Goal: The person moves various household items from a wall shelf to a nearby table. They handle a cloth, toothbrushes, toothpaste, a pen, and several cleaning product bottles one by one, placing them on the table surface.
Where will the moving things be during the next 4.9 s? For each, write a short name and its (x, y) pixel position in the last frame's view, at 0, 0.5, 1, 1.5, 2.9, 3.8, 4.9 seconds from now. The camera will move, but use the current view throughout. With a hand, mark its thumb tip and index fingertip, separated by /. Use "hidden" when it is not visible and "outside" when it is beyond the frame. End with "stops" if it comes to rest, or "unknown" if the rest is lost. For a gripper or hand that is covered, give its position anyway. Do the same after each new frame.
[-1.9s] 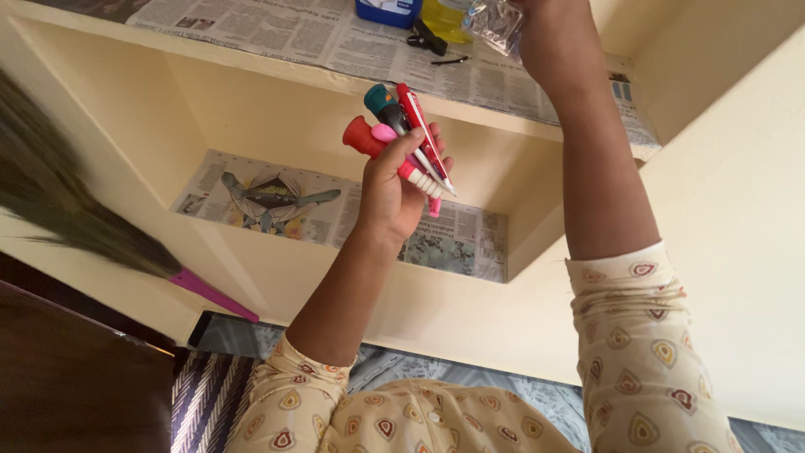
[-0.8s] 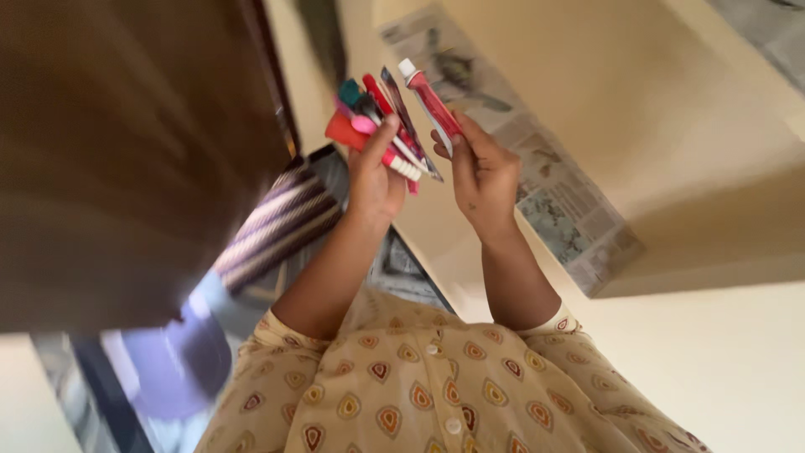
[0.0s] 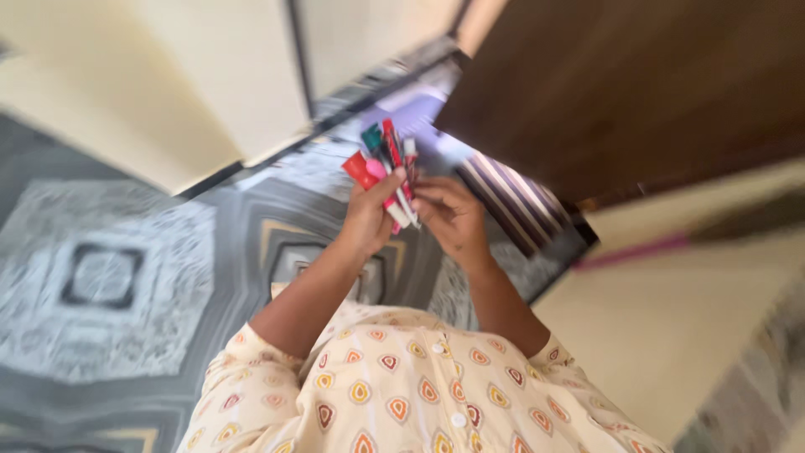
bunch of toothbrushes and red pen: (380, 170) outside outside outside outside outside outside
red toothpaste tube: (410, 161) outside outside outside outside outside outside
left hand: (397, 173)/(401, 162) outside outside outside outside outside outside
right hand: (416, 205)/(412, 191) outside outside outside outside outside outside

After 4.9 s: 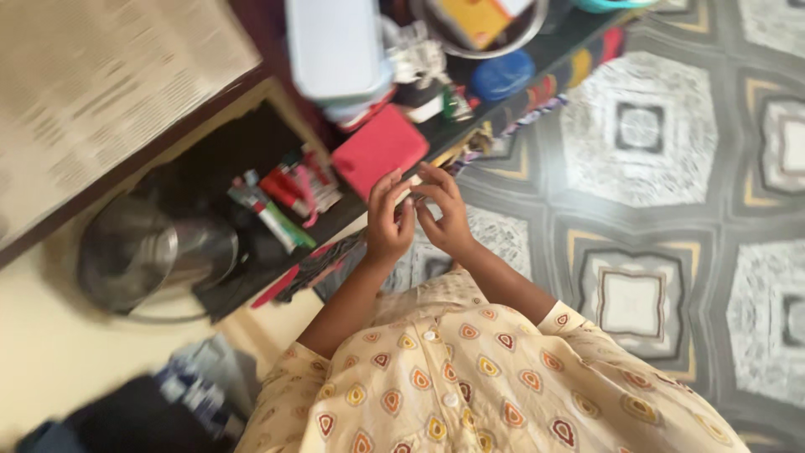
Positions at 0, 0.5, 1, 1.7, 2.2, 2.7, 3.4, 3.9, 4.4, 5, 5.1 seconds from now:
left hand: (409, 199)/(408, 182) (622, 141)/(633, 120) (787, 13)/outside outside outside outside outside outside outside outside outside
right hand: (420, 204)/(413, 187) (620, 149)/(631, 127) (790, 27)/outside outside outside outside outside outside outside outside outside

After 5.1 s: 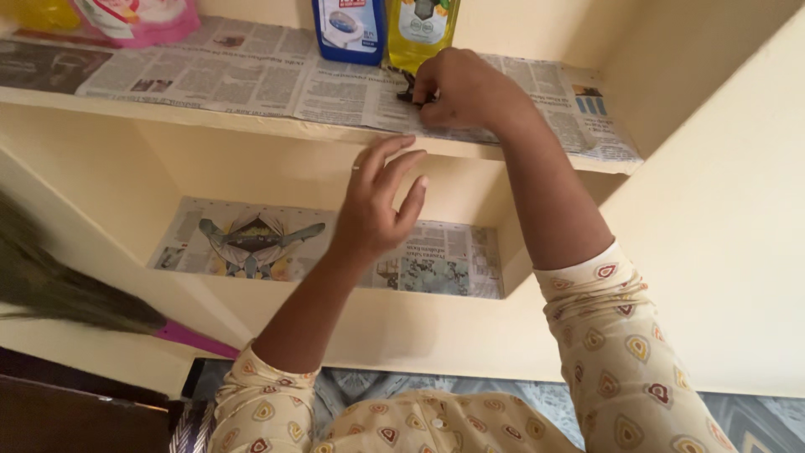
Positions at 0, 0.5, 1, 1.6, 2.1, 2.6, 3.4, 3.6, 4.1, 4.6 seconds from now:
black hair clips: (411, 92) (382, 194) (392, 196) (385, 199) (445, 230) (627, 330) outside outside outside hidden
left hand: (422, 182)/(419, 154) (344, 183)/(380, 159) (344, 179)/(387, 152) (352, 181)/(386, 156) (422, 211)/(441, 180) (650, 337)/(622, 286) outside outside outside unknown
right hand: (427, 113)/(422, 97) (402, 215)/(397, 199) (400, 80)/(392, 68) (394, 174)/(388, 165) (444, 242)/(444, 204) (651, 337)/(619, 299) outside outside outside unknown

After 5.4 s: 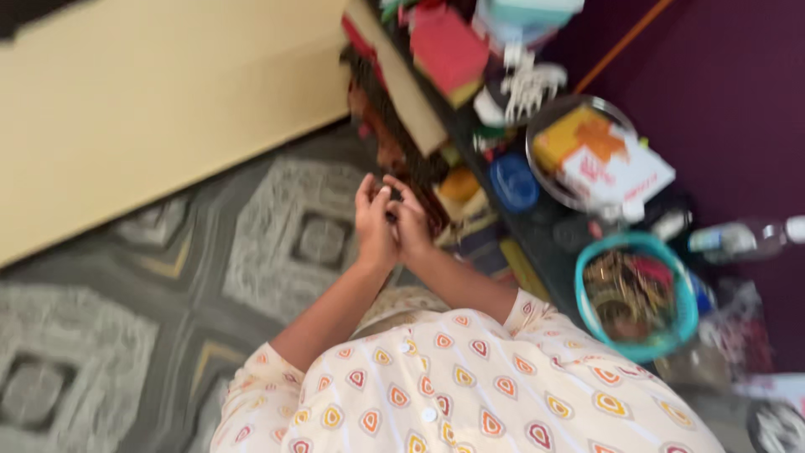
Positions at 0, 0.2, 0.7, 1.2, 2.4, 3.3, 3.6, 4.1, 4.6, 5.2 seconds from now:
black hair clips: (392, 204) (385, 121) (417, 21) (430, 15) hidden hidden hidden hidden hidden hidden
left hand: (383, 192)/(373, 178) (371, 98)/(373, 94) outside/(421, 7) outside (516, 299)/(559, 306) outside outside outside outside outside
right hand: (388, 205)/(386, 181) (391, 106)/(383, 98) (429, 9)/(426, 6) (445, 11)/(441, 10) (510, 309)/(551, 322) outside outside outside outside outside

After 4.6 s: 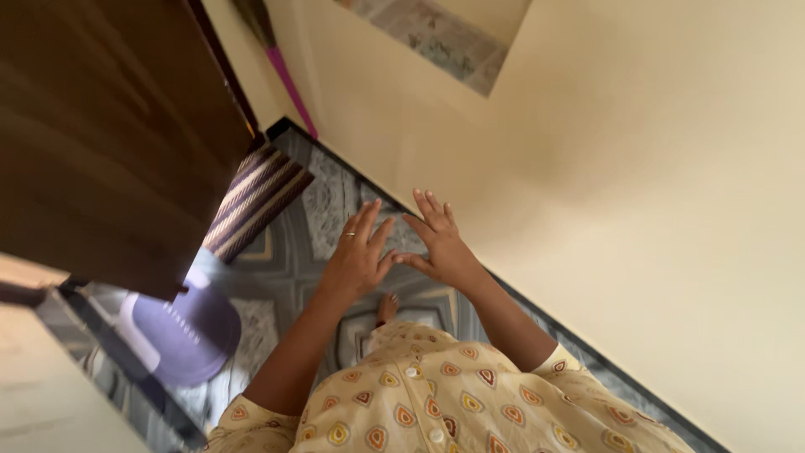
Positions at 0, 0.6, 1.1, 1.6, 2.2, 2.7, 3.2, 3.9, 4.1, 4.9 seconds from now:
yellow Vim floor cleaner bottle: hidden outside outside outside outside outside (479, 136) (540, 337) (594, 420) outside
left hand: (396, 250)/(390, 216) (382, 44)/(383, 10) outside outside outside outside (457, 125)/(490, 114) (539, 316)/(572, 338) (591, 395)/(626, 429) outside
right hand: (398, 258)/(405, 214) (376, 33)/(383, 4) outside outside outside outside (451, 135)/(480, 140) (527, 329)/(562, 357) (576, 416)/(615, 450) outside

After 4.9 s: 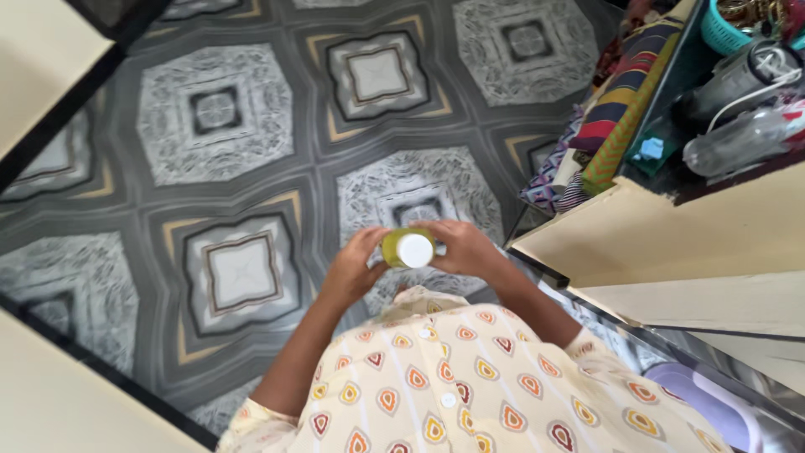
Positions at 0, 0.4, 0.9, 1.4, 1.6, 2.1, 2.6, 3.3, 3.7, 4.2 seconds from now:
yellow Vim floor cleaner bottle: (407, 248) (427, 77) outside outside outside outside outside outside outside outside
left hand: (393, 264)/(390, 229) (410, 104)/(413, 70) outside outside outside outside outside outside outside outside
right hand: (425, 259)/(411, 225) (440, 102)/(436, 66) outside outside outside outside outside outside outside outside

